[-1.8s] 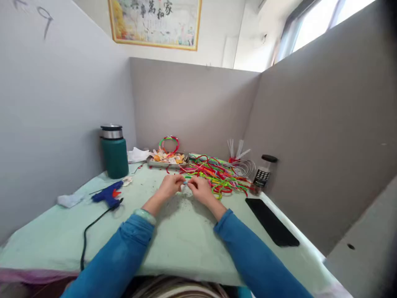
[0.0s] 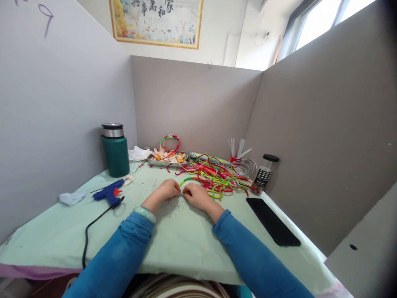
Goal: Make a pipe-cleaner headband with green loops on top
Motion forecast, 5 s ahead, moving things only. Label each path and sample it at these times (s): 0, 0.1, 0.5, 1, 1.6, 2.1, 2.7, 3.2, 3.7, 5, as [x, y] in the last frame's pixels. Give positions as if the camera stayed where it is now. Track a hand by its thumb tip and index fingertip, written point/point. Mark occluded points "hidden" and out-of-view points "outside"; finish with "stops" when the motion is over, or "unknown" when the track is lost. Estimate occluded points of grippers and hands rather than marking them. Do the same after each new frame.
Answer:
multicolored wrapped headband: [190, 179] [190, 179] [189, 179] [190, 179] [189, 177] [188, 177] [188, 180] [187, 181] [187, 163] [185, 166]
left hand: [180, 195]/[180, 195] [180, 195]/[180, 195] [180, 194]/[179, 195] [179, 195]/[179, 196] [189, 185]/[184, 191] [185, 188]/[181, 190] [179, 182]/[176, 186] [171, 188]/[173, 184] [174, 176]/[174, 174] [177, 179]/[177, 184]
right hand: [185, 195]/[184, 194] [185, 195]/[183, 194] [186, 195]/[184, 195] [187, 195]/[184, 196] [189, 187]/[188, 188] [186, 189]/[186, 190] [182, 195]/[181, 196] [199, 182]/[201, 185] [194, 179]/[193, 178] [191, 188]/[192, 189]

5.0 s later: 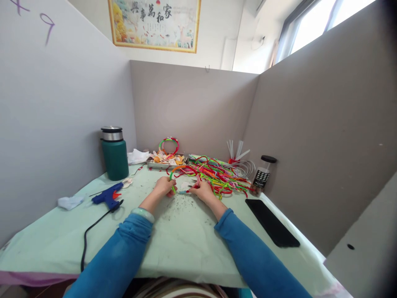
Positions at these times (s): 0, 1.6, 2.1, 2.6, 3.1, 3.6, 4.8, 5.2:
multicolored wrapped headband: [184, 168] [189, 175] [187, 178] [182, 186] [189, 191] stops
green pipe cleaner: hidden hidden hidden [205, 160] [206, 167] [194, 172] [196, 180] [194, 176]
left hand: [176, 181]/[176, 186] [177, 183]/[177, 182] [179, 185]/[178, 185] [183, 192]/[179, 196] [186, 183]/[184, 186] [188, 177]/[187, 187] [189, 185]/[185, 188] [183, 177]/[181, 182]
right hand: [190, 190]/[191, 191] [222, 162]/[219, 163] [213, 170]/[212, 170] [213, 158]/[214, 159] [211, 167]/[210, 169] [188, 177]/[190, 180] [211, 170]/[210, 172] [211, 170]/[212, 173]

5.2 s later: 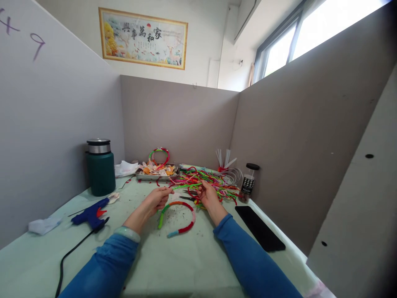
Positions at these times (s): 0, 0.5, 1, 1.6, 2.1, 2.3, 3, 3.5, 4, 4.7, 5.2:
green pipe cleaner: [185, 186] [176, 182] [181, 187] [179, 183] [180, 182] [180, 185] [165, 188] [175, 190] [177, 181] [175, 183] [172, 188]
left hand: [174, 188]/[172, 193] [161, 181]/[160, 187] [168, 189]/[166, 193] [161, 184]/[159, 189] [161, 182]/[159, 188] [161, 187]/[159, 191] [187, 196]/[184, 199] [178, 194]/[175, 196] [164, 183]/[163, 185] [163, 183]/[163, 186] [161, 187]/[160, 186]
right hand: [201, 180]/[203, 182] [190, 191]/[189, 194] [201, 185]/[199, 187] [228, 193]/[229, 192] [227, 173]/[228, 174] [231, 172]/[231, 172] [189, 197]/[180, 192] [208, 192]/[203, 182] unknown

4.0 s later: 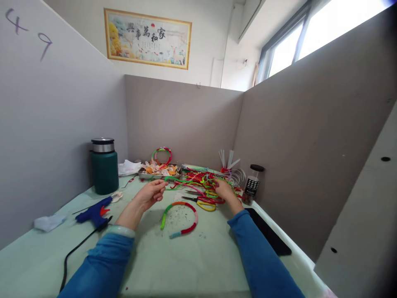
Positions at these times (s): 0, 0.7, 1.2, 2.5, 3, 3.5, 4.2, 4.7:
green pipe cleaner: [180, 181] [178, 183] [175, 188] [177, 192] [174, 191] [155, 196] [153, 199] [151, 200]
left hand: [167, 183]/[166, 184] [166, 183]/[165, 186] [163, 187]/[163, 186] [180, 196]/[180, 201] [177, 194]/[178, 198] stops

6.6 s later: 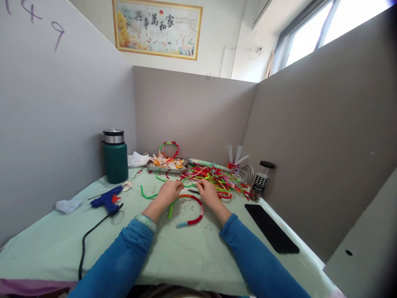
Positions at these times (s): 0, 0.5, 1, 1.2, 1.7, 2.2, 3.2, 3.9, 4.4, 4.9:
green pipe cleaner: [154, 195] [147, 207] [148, 206] [148, 205] [150, 200] [147, 207] [154, 194] stops
right hand: [197, 184]/[197, 188] [195, 181]/[197, 186] [193, 186]/[194, 191] [193, 187]/[193, 191] [191, 188]/[189, 185] [188, 194]/[189, 199] [194, 184]/[194, 177] [192, 189]/[192, 191] [196, 185]/[196, 188] [194, 185]/[192, 178]

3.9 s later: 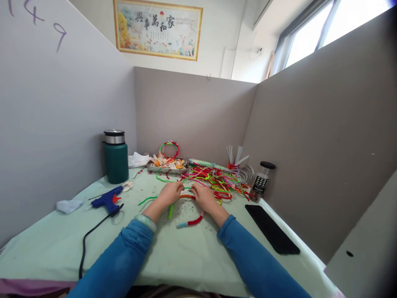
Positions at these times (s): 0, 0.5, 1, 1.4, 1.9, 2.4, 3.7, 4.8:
green pipe cleaner: [155, 197] [156, 195] [154, 196] [153, 196] [159, 190] [147, 206] [140, 213] [154, 195]
right hand: [192, 190]/[192, 191] [196, 185]/[196, 189] [194, 186]/[192, 179] [192, 188]/[190, 188] [190, 189]/[193, 192] [191, 190]/[190, 191] [191, 190]/[189, 191] [193, 190]/[195, 194]

